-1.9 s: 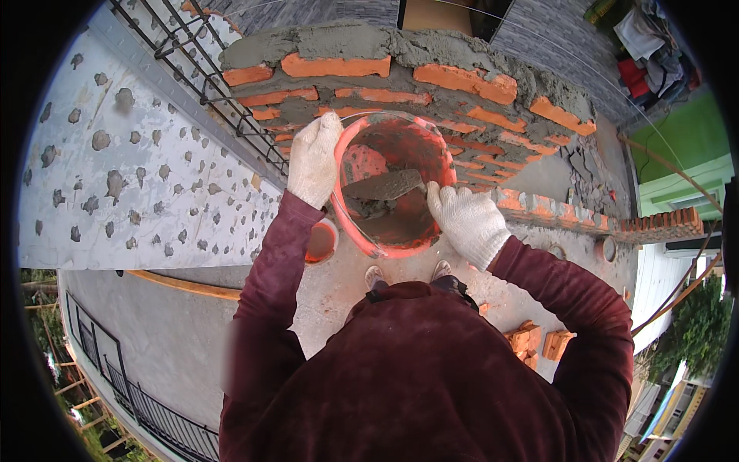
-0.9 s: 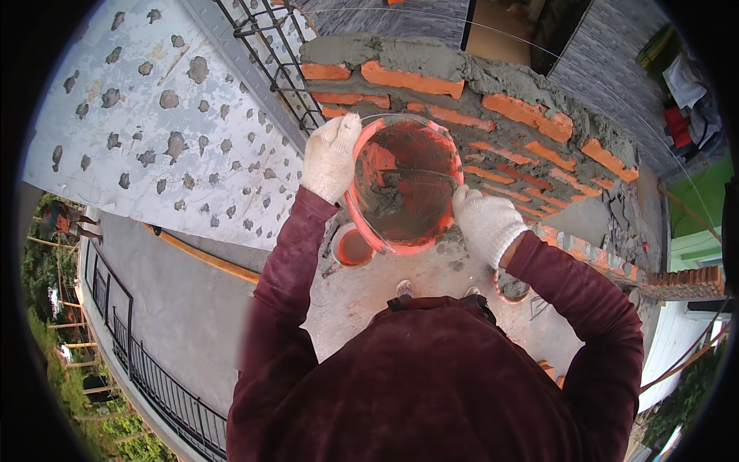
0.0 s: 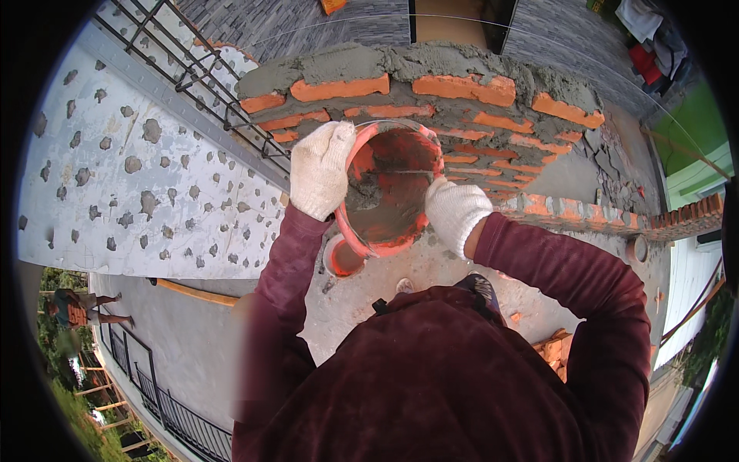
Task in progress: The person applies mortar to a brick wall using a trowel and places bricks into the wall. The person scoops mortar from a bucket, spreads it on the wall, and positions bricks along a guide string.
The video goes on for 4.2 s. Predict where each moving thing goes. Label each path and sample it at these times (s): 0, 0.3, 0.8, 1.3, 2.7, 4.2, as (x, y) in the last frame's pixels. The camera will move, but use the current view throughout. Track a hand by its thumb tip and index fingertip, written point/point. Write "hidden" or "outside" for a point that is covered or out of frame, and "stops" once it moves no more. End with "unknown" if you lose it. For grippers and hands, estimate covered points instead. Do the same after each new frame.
steel trowel with wooden handle: (406, 173) (398, 210) (356, 222) (369, 221) (554, 214) (484, 253)
orange bucket, nearly empty of mortar: (387, 188) (391, 207) (367, 193) (361, 186) (421, 230) (478, 246)
orange bucket full of mortar: (509, 258) (509, 258) (509, 258) (509, 258) (509, 258) (460, 273)
left hand: (346, 131)/(345, 142) (364, 135)/(365, 152) (258, 182)/(279, 193) (264, 200)/(287, 211) (384, 230)/(391, 233) (430, 350)/(420, 347)
right hand: (449, 215)/(448, 197) (446, 234)/(446, 225) (392, 275)/(404, 279) (424, 256)/(408, 262) (556, 259)/(554, 258) (483, 282)/(485, 279)

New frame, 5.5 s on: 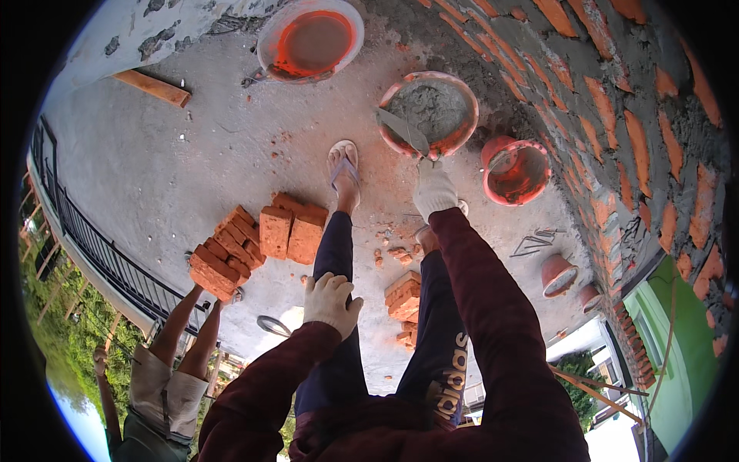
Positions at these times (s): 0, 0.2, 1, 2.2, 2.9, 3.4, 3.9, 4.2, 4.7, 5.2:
steel trowel with wooden handle: (409, 134) (415, 144) (460, 139) (443, 123) (415, 128) (439, 150) hidden hidden hidden hidden
left hand: (359, 302)/(351, 291) (361, 300)/(353, 290) (361, 300)/(353, 288) (359, 296)/(352, 285) (354, 298)/(348, 286) (348, 289)/(343, 274) (304, 194)/(299, 183) (276, 167)/(270, 155) (344, 172)/(327, 147) (321, 119)/(319, 108)
right hand: (423, 180)/(429, 164) (438, 195)/(442, 180) (458, 192)/(468, 176) (453, 157)/(459, 158) (405, 160)/(412, 160) (440, 200)/(449, 195) outside unknown

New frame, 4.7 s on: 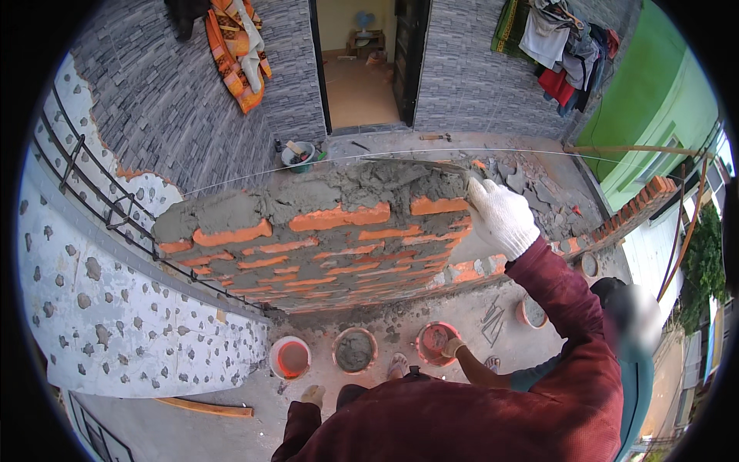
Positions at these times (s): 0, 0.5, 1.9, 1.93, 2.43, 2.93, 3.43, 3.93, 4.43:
steel trowel with wooden handle: (439, 171) (443, 219) (408, 199) (417, 198) (413, 207) (479, 191) (442, 205) (492, 217) (503, 213)
left hand: (324, 386)/(319, 385) (311, 380)/(310, 378) (297, 358)/(298, 359) (299, 356)/(300, 357) (288, 356)/(288, 359) (308, 353)/(310, 353) (302, 352)/(303, 352) (294, 344)/(294, 344) (320, 382)/(318, 380)
right hand: (478, 207)/(475, 189) (461, 260)/(440, 269) (437, 218)/(448, 245) (446, 220)/(455, 243) (446, 240)/(459, 247) (504, 208)/(514, 226) (477, 232)/(472, 257) (510, 259)/(511, 257) (537, 248)/(530, 260)

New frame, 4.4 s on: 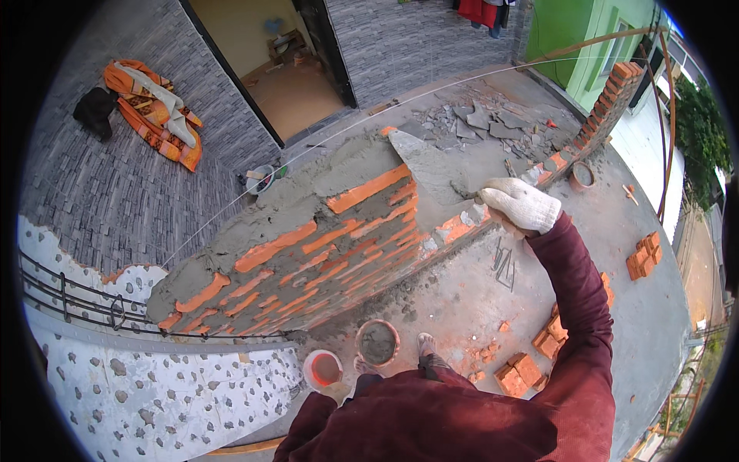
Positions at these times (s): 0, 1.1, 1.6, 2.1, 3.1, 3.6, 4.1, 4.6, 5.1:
steel trowel with wooden handle: (434, 171) (386, 329) (380, 343) (421, 318) (405, 156) (436, 129) (393, 132) (369, 215) (368, 328)
left hand: (349, 386)/(348, 384) (428, 434)/(416, 429) (423, 433)/(411, 428) (378, 418)/(366, 410) (372, 393)/(357, 395) (383, 371)/(375, 369) (384, 366)/(379, 363) (357, 397)/(352, 394) (415, 424)/(408, 423)
right hand: (486, 194)/(487, 208) (400, 334)/(402, 332) (399, 355)/(400, 351) (445, 365)/(441, 349) (430, 213)/(435, 181) (485, 179)/(476, 146) (468, 179)/(454, 149) (395, 258)/(382, 259) (390, 339)/(393, 330)

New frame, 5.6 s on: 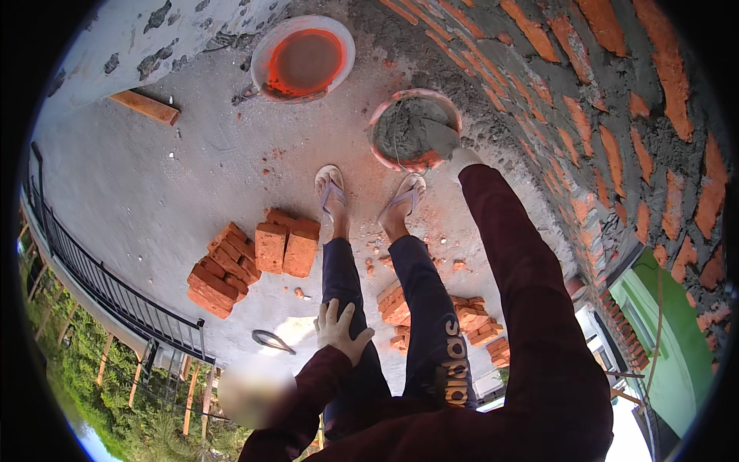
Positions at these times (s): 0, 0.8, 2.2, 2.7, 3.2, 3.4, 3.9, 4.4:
steel trowel with wooden handle: (440, 137) (455, 171) hidden hidden hidden hidden hidden hidden
left hand: (371, 333)/(350, 305) (356, 311)/(332, 283) unknown
right hand: (450, 165)/(454, 161) (474, 225)/(475, 215) unknown

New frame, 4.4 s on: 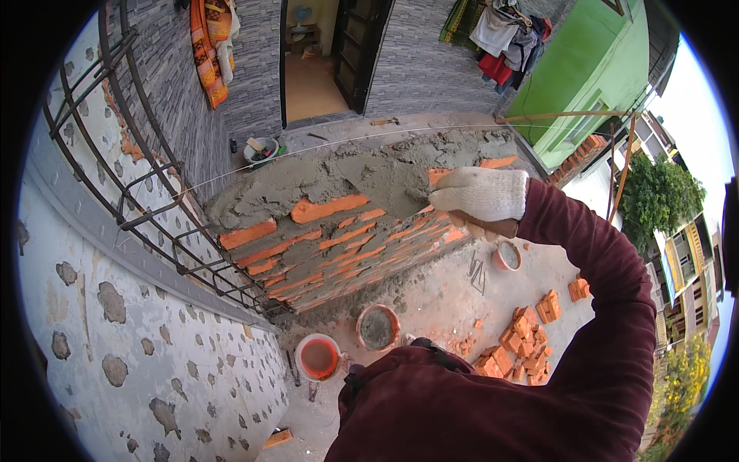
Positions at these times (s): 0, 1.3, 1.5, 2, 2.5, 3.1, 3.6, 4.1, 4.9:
steel trowel with wooden handle: (395, 187) (492, 161) (511, 160) (429, 198) (447, 164) (433, 263) (392, 319) (388, 326) (385, 330)
right hand: (462, 216)/(440, 207) (519, 164)/(521, 178) (538, 184)/(536, 188) (450, 246)/(447, 240) (448, 218)/(462, 196) (443, 294)/(440, 280) (407, 319)/(408, 318) (400, 330)/(401, 327) (410, 332)/(410, 329)

